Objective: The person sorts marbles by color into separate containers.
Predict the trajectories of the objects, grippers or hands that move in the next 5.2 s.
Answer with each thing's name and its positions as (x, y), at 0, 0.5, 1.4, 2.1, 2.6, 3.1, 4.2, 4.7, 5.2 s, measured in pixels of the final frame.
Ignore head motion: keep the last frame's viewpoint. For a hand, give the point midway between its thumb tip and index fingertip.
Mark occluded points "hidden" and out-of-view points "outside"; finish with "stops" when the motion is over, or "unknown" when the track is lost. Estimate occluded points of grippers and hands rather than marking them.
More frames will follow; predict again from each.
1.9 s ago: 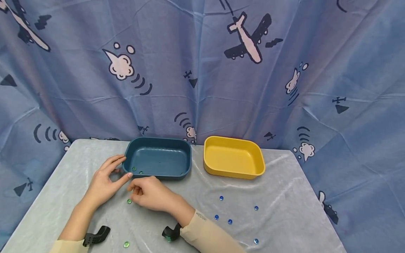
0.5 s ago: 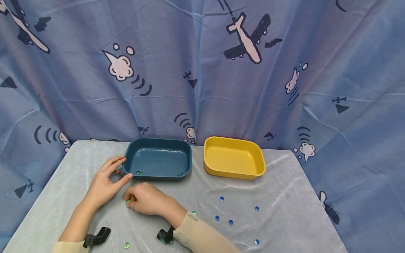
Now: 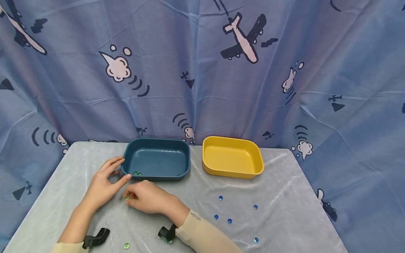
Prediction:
green glass marble: (127, 198) (130, 187) (160, 167) (141, 176) stops
right hand: (132, 200) (136, 186) (169, 163) (177, 162) (184, 167) (191, 180) (197, 213) stops

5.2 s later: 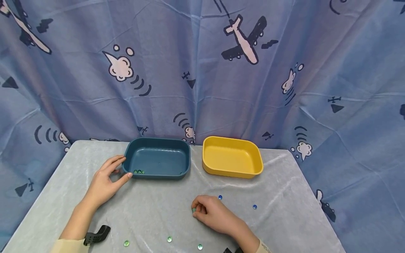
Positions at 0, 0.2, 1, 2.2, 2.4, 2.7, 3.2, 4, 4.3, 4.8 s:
pale green glass marble: (194, 209) (193, 207) (185, 189) (181, 163) (180, 163) (160, 173) hidden hidden hidden hidden
right hand: (199, 212) (199, 210) (191, 191) (186, 164) (186, 165) (185, 165) (188, 167) (188, 188) (191, 199) (199, 216)

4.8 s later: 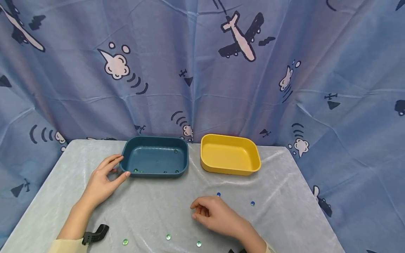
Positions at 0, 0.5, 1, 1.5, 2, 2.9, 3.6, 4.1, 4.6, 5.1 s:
pale green glass marble: (199, 243) (199, 243) (199, 243) (198, 243) (197, 239) (192, 203) (188, 179) (183, 167) (181, 163) (160, 172)
right hand: (198, 214) (201, 236) (203, 246) (203, 246) (201, 242) (197, 205) (193, 181) (188, 169) (186, 164) (187, 165)

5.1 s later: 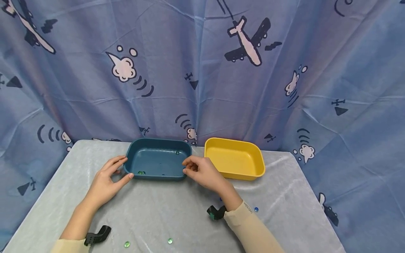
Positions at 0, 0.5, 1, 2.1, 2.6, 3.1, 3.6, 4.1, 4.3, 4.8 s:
green glass marble: (170, 240) (170, 240) (170, 240) (170, 240) (170, 240) (170, 239) (169, 237) (171, 232) (173, 225) (180, 205)
right hand: (190, 168) (191, 169) (188, 180) (173, 233) (173, 242) (175, 242) (175, 240) (177, 233) (178, 228) (185, 207)

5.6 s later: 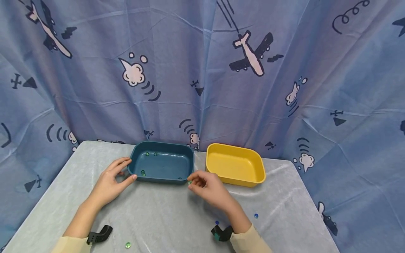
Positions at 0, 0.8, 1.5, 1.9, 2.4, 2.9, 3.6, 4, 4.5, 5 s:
green glass marble: (190, 183) (189, 171) (181, 172) hidden hidden hidden hidden hidden hidden hidden
right hand: (195, 184) (195, 172) (193, 169) (191, 169) (185, 177) (167, 190) (145, 218) (136, 232) (132, 242) (133, 246)

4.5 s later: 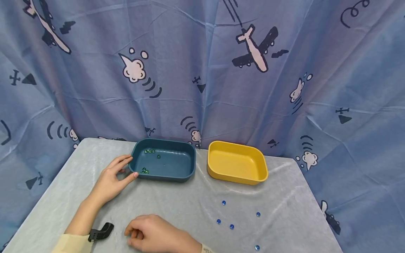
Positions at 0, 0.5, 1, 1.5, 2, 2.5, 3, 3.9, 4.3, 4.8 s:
green glass marble: (129, 242) (129, 242) (129, 240) (133, 228) (143, 210) (160, 187) (175, 173) (186, 167) (164, 167) (164, 167)
right hand: (134, 239) (135, 244) (134, 243) (139, 231) (149, 212) (164, 190) (179, 175) (189, 169) (191, 169) (199, 170)

